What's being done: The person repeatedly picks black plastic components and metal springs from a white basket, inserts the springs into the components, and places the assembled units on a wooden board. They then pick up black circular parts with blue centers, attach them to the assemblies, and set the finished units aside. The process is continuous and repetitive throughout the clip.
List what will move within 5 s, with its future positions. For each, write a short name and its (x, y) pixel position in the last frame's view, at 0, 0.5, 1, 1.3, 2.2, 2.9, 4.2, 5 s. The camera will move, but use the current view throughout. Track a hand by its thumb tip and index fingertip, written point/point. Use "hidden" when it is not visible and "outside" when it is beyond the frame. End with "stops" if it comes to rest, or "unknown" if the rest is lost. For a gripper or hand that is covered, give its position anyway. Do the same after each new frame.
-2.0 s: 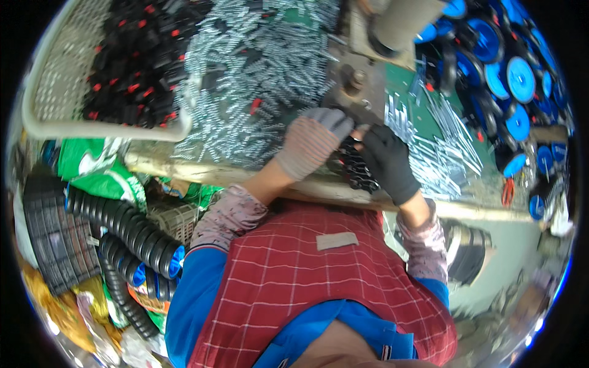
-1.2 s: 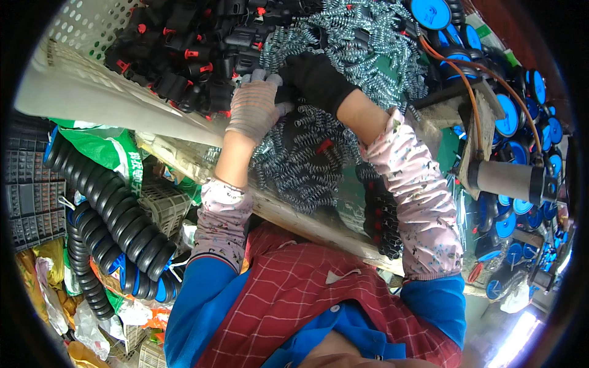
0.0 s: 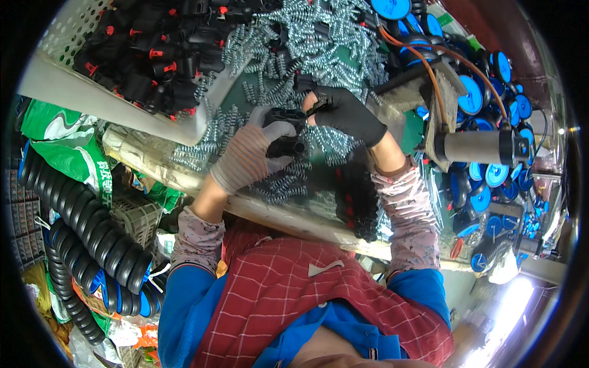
bunch of black plastic components: (285, 132) (288, 148) (287, 150) (289, 151) (291, 154) (334, 211) stops
handful of metal springs: hidden hidden (296, 112) (323, 106) (323, 133) (348, 143) (358, 191) (390, 204)
left hand: (291, 158)/(294, 131) (284, 173)/(287, 151) (287, 164)/(285, 132) (289, 160)/(283, 130) (289, 164)/(285, 135) (323, 218)/(333, 204) (354, 197)/(358, 183) (387, 214)/(400, 197)
right hand: (310, 121)/(306, 111) (301, 111)/(297, 98) (302, 118)/(296, 106) (316, 118)/(312, 104) (322, 141)/(317, 128) (345, 146)/(340, 134) (364, 199)/(361, 184) (377, 207)/(374, 196)

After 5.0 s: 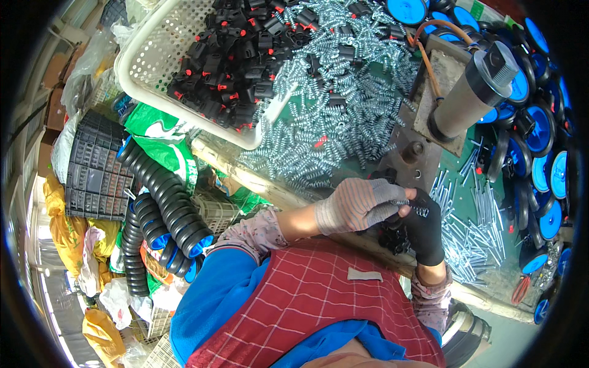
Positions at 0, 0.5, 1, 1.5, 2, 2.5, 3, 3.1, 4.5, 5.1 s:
bunch of black plastic components: hidden hidden hidden hidden (292, 37) (312, 79) (341, 152) (354, 182) (358, 184) (352, 188)
handful of metal springs: (410, 206) (431, 194) (430, 193) (426, 193) (429, 193) (432, 184) (433, 184) (415, 185) (363, 179) (439, 184)
left hand: (400, 214)/(413, 194) (255, 68)/(264, 62) (250, 75)/(260, 77) (236, 87)/(247, 67) (275, 58)/(282, 45) (276, 52)/(287, 32) (336, 166)/(338, 135) (347, 186)/(361, 158) (369, 199)/(366, 144) (299, 43)/(281, 47)
right hand: (399, 210)/(399, 200) (430, 195)/(430, 191) (430, 195)/(431, 191) (425, 197)/(428, 189) (428, 197)/(431, 191) (431, 189)/(435, 180) (431, 185)/(434, 174) (408, 187)/(411, 174) (363, 199)/(357, 183) (442, 181)/(434, 194)

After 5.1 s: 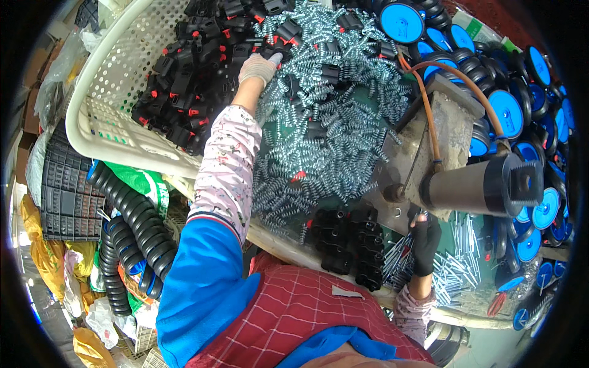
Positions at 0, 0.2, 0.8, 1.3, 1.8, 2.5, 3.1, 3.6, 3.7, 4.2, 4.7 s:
bunch of black plastic components: (272, 52) (270, 53) (294, 25) (302, 29) (298, 51) (322, 202) (316, 198) (314, 200) (311, 196) (323, 187) (325, 191)
handful of metal springs: (419, 218) (414, 220) (410, 223) (415, 220) (423, 209) (344, 187) (323, 179) hidden hidden hidden hidden
handful of metal springs: hidden hidden hidden hidden hidden hidden hidden (346, 173) (351, 171) (340, 197) (343, 195)
left hand: (278, 57)/(258, 59) (276, 61)/(262, 58) (301, 30)/(283, 24) (309, 40)/(295, 22) (305, 64)/(287, 46) (323, 211)/(322, 177) (317, 208)/(312, 175) (317, 209)/(315, 179) (317, 205)/(314, 178) (330, 205)/(332, 176) (329, 204)/(326, 175)
right hand: (422, 216)/(413, 227) (418, 219)/(410, 227) (414, 222)/(409, 230) (420, 222)/(427, 207) (424, 214)/(428, 206) (342, 192)/(345, 181) (332, 189)/(329, 176) (344, 176)/(348, 165) (351, 174)/(352, 164) (347, 204)/(346, 193) (346, 192)/(361, 183)

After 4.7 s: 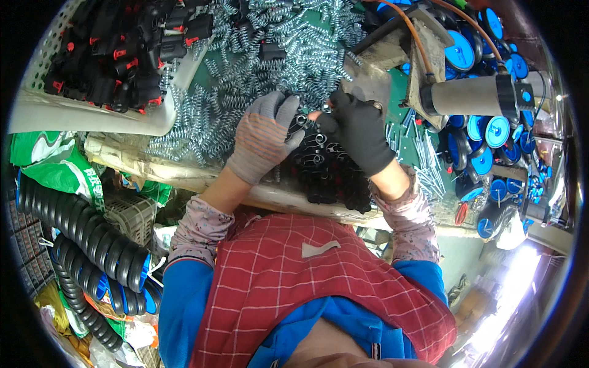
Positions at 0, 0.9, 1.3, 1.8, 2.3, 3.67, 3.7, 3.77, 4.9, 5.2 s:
bunch of black plastic components: (294, 116) (318, 121) stops
bunch of black plastic components: hidden hidden outside outside outside (266, 149) (266, 150) (267, 150) (283, 169) (280, 173)
handful of metal springs: (315, 118) (394, 135) (380, 146) (382, 145) (378, 146) (328, 151) (319, 149) (300, 150) (327, 132) (304, 166)
left hand: (298, 131)/(294, 97) outside outside outside outside (265, 162)/(262, 134) (267, 162)/(264, 134) (268, 162)/(265, 134) (278, 196)/(282, 165) (288, 195)/(282, 158)
right hand: (318, 115)/(334, 102) (391, 142)/(391, 138) (378, 150)/(379, 145) (380, 148)/(382, 144) (378, 149)/(379, 144) (339, 157)/(340, 142) (327, 157)/(328, 144) (313, 158)/(311, 142) (323, 143)/(323, 130) (302, 180)/(298, 167)

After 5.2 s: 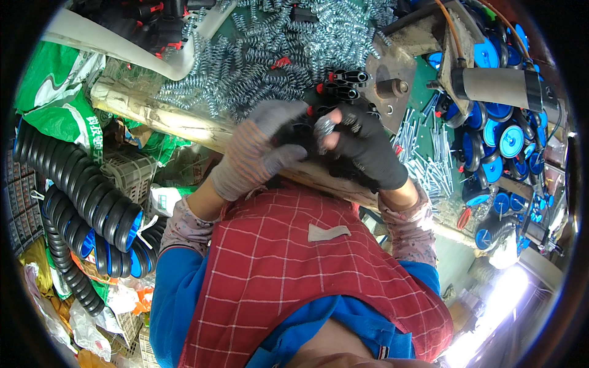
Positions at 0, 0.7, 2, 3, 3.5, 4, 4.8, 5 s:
handful of metal springs: (325, 128) (311, 166) (309, 122) (438, 136) (418, 135) (414, 136) (409, 132) (404, 127)
left hand: (304, 156)/(303, 115) (291, 174)/(288, 158) (301, 126)/(302, 112) outside outside unknown
right hand: (321, 142)/(319, 129) (324, 174)/(332, 159) (325, 138)/(324, 111) (441, 140)/(434, 132) (422, 138)/(418, 131) (413, 141)/(413, 133) (406, 137)/(410, 128) (402, 131)/(409, 119)

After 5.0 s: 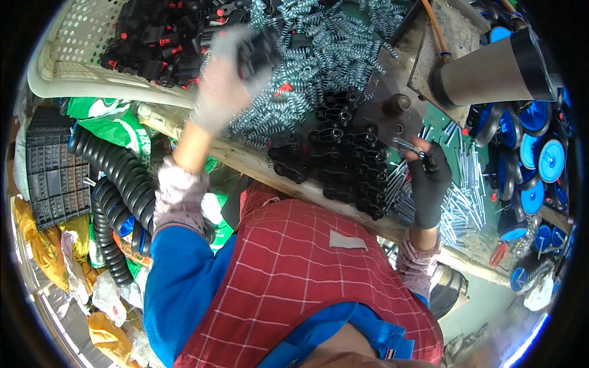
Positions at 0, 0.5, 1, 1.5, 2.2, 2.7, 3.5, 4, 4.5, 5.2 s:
bunch of black plastic components: (259, 52) (292, 145) (276, 160) (251, 141) (293, 105) (300, 132) (300, 132) (300, 132) (300, 132) hidden
black plastic component with red tab: hidden hidden hidden hidden hidden (217, 31) (278, 102) (262, 88) (291, 96) (356, 119)
handful of metal springs: (410, 147) (284, 123) (264, 158) hidden hidden hidden hidden hidden hidden hidden
handful of metal springs: hidden hidden hidden hidden (294, 89) (352, 90) (291, 98) hidden hidden hidden
metal coil spring: hidden hidden hidden hidden hidden hidden hidden hidden (330, 79) (371, 134)
left hand: (264, 71)/(249, 31) (275, 162)/(268, 119) (272, 169)/(247, 134) (249, 149)/(223, 128) (293, 103)/(292, 77) (253, 49)/(236, 28) (281, 112)/(280, 85) (264, 100)/(257, 82) (294, 100)/(295, 83) (338, 118)/(344, 107)
right hand: (408, 152)/(415, 138) (300, 128)/(286, 113) (271, 168)/(265, 148) (290, 100)/(282, 95) (302, 107)/(300, 89) (348, 104)/(349, 90) (307, 107)/(293, 91) (300, 94)/(301, 88) (344, 83)/(345, 75) (379, 147)/(379, 132)

